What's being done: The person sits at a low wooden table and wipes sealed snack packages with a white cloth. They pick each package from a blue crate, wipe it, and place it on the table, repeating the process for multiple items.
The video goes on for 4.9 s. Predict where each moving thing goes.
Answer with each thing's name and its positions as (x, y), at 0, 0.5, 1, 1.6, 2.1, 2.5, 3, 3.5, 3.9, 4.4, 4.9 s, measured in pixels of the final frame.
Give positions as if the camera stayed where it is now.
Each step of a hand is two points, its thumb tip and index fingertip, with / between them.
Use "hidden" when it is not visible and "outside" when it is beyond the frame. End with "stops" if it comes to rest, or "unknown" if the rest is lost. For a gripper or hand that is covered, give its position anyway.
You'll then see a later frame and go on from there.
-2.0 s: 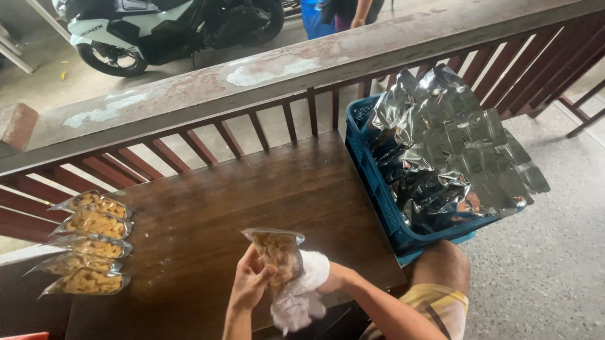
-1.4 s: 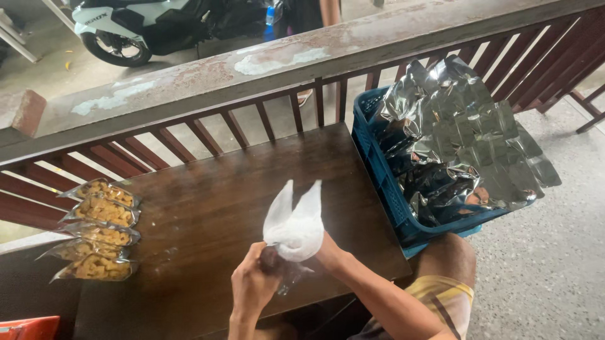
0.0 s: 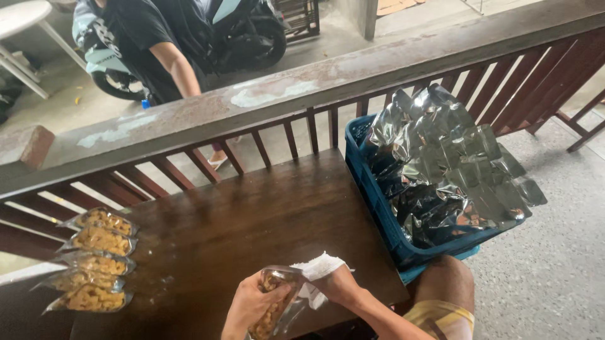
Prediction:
white cloth: (317, 274) (304, 283) (298, 273) (314, 283) (309, 279) (308, 281) (301, 281) (325, 282) (324, 292) (320, 280) (322, 279)
foil snack pouch: (276, 298) (266, 310) (264, 302) (274, 307) (273, 285) (273, 288) (270, 288) (306, 279) (298, 282) (290, 286) (266, 297)
left hand: (289, 287)/(288, 279) (287, 296)/(285, 291) (285, 292)/(280, 276) (296, 283)/(294, 269) (280, 254)/(276, 258) (280, 257)/(281, 260) (278, 259)/(280, 261) (301, 267)/(305, 263) (300, 269)/(304, 260) (309, 270)/(310, 257) (296, 264)/(295, 263)
right hand: (300, 276)/(297, 270) (299, 301)/(292, 275) (287, 276)/(281, 272) (298, 270)/(295, 267) (305, 274)/(298, 262) (304, 280)/(296, 266) (298, 281)/(291, 271) (318, 277)/(309, 265) (322, 277)/(317, 272) (321, 274)/(323, 274) (312, 268)/(307, 264)

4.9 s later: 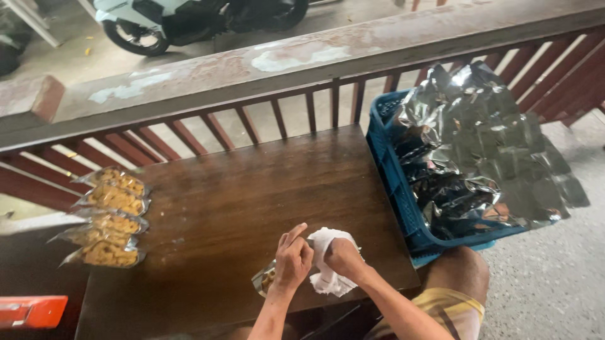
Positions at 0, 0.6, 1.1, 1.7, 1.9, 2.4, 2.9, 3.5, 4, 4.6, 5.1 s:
white cloth: (330, 257) (292, 245) (273, 235) (321, 238) (365, 230) (484, 229) (480, 230) (335, 222) (338, 234) (327, 272) (339, 243)
foil snack pouch: (276, 272) (244, 256) (102, 280) (115, 264) stops
foil snack pouch: hidden hidden hidden hidden hidden (446, 165) (425, 160) (313, 222) (314, 225) (296, 245) (299, 261)
left hand: (305, 240)/(304, 239) (277, 267)/(239, 244) (145, 264)/(104, 271) (293, 241)/(290, 222) (372, 256)/(381, 255) (453, 163)/(475, 154) (418, 164)/(412, 159) (319, 218)/(321, 203) (318, 227)/(325, 224) (302, 247)/(298, 233) (312, 263)/(297, 254)
right hand: (321, 246)/(316, 241) (287, 251)/(282, 246) (284, 215)/(273, 212) (373, 219)/(364, 205) (415, 217)/(404, 199) (486, 201)/(473, 182) (481, 203)/(471, 181) (315, 227)/(314, 207) (309, 233)/(311, 213) (316, 270)/(312, 261) (318, 250)/(315, 244)

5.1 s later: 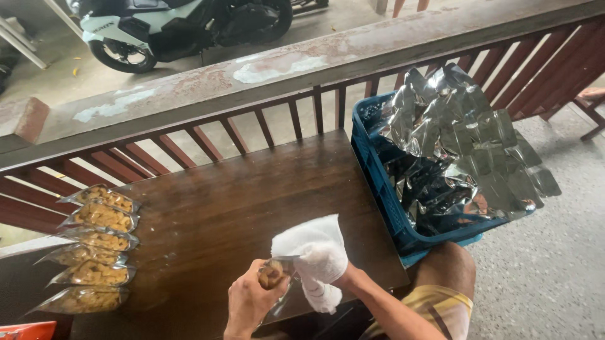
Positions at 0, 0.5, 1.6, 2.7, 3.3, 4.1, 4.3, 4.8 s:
white cloth: (316, 255) (313, 260) (321, 262) (313, 261) (311, 261) (251, 260) (313, 190) (340, 190)
foil snack pouch: (276, 277) (288, 277) (289, 255) (256, 273) (249, 267) outside (71, 335) (79, 318)
left hand: (288, 278)/(274, 270) (303, 278)/(292, 260) (283, 245)/(286, 248) (292, 261)/(291, 249) (276, 252)/(275, 253) (121, 328)/outside (109, 323)/(63, 339) (133, 318)/(140, 325)
right hand: (295, 264)/(292, 258) (302, 261)/(299, 257) (307, 257)/(302, 253) (299, 265)/(300, 261) (296, 263)/(296, 256) (259, 258)/(256, 250) (320, 194)/(321, 188) (329, 177)/(332, 172)

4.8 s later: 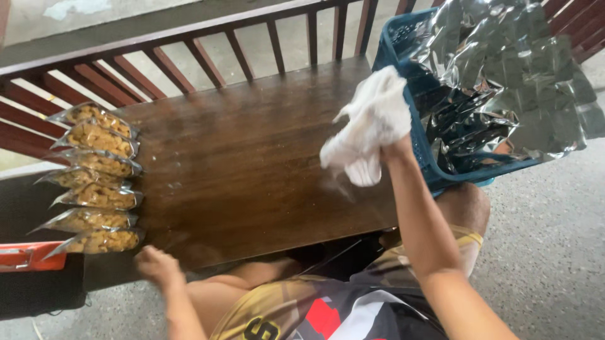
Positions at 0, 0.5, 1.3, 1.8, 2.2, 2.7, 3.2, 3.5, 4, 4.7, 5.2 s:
white cloth: (372, 123) (402, 166) (489, 154) (391, 155) (340, 182) (345, 190) (328, 215) (324, 183) (352, 191) (343, 195) (340, 197)
foil snack pouch: hidden hidden (438, 59) (363, 143) (305, 174) (302, 187) (279, 206) (294, 212) (307, 198) (307, 200) (305, 192)
left hand: (150, 239)/(158, 246) (394, 139)/(394, 159) (434, 46)/(433, 41) (364, 159)/(362, 166) (306, 190)/(307, 201) (294, 206)/(297, 213) (299, 197)/(277, 184) (308, 201)/(286, 190) (320, 196)/(304, 177) (294, 174)/(291, 172) (299, 173)/(302, 175)
right hand: (362, 107)/(366, 101) (401, 152)/(403, 136) (479, 155)/(489, 116) (355, 157)/(362, 125) (307, 181)/(311, 152) (306, 202)/(311, 180) (318, 205)/(308, 190) (312, 185)/(305, 180) (330, 191)/(326, 183) (323, 190)/(319, 181) (322, 199)/(316, 181)

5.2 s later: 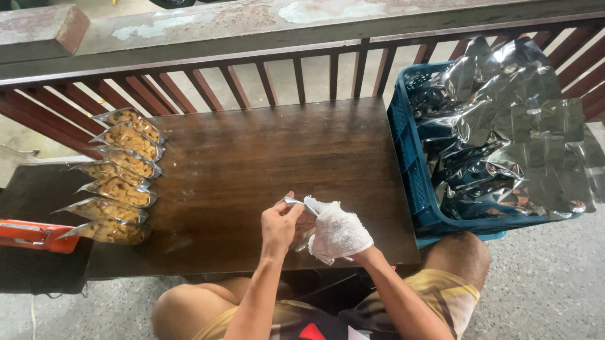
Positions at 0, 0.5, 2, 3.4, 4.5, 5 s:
white cloth: (337, 232) (341, 227) (297, 207) (463, 225) (375, 225) (365, 224)
foil snack pouch: (304, 223) (303, 233) (79, 248) hidden (95, 254) (95, 254)
foil snack pouch: hidden hidden hidden (475, 134) (340, 203) (323, 214)
left hand: (302, 205)/(304, 206) (311, 219)/(311, 210) (119, 245)/(87, 253) (479, 129)/(485, 126) (337, 216)/(343, 201) (294, 222)/(297, 212)
right hand: (320, 232)/(316, 214) (319, 224)/(323, 215) (296, 211)/(297, 202) (457, 208)/(460, 207) (334, 209)/(342, 193) (329, 231)/(334, 209)

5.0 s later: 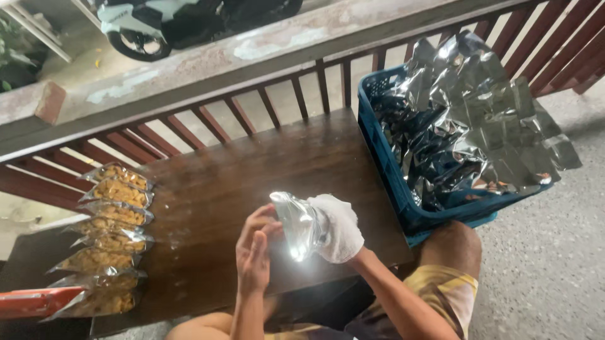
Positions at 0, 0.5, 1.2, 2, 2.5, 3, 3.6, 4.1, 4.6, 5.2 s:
white cloth: (337, 228) (319, 230) (324, 239) (328, 241) (326, 239) (316, 232) (283, 212) (328, 209) (357, 210) (449, 218)
foil snack pouch: (299, 225) (272, 245) (278, 233) (287, 228) (276, 244) (256, 233) (168, 192) (151, 170) stops
left hand: (272, 236)/(275, 227) (288, 239)/(283, 225) (296, 235)/(286, 222) (301, 225)/(301, 227) (305, 229)/(302, 227) (290, 239)/(272, 226) (200, 193)/(176, 194) (176, 172)/(146, 179) (284, 172)/(288, 187) (468, 144)/(491, 139)
right hand: (307, 240)/(308, 219) (302, 239)/(302, 210) (313, 234)/(307, 227) (310, 239)/(300, 233) (319, 232)/(316, 229) (307, 230)/(305, 231) (287, 214)/(283, 206) (311, 205)/(311, 192) (351, 197)/(351, 181) (436, 194)/(437, 179)

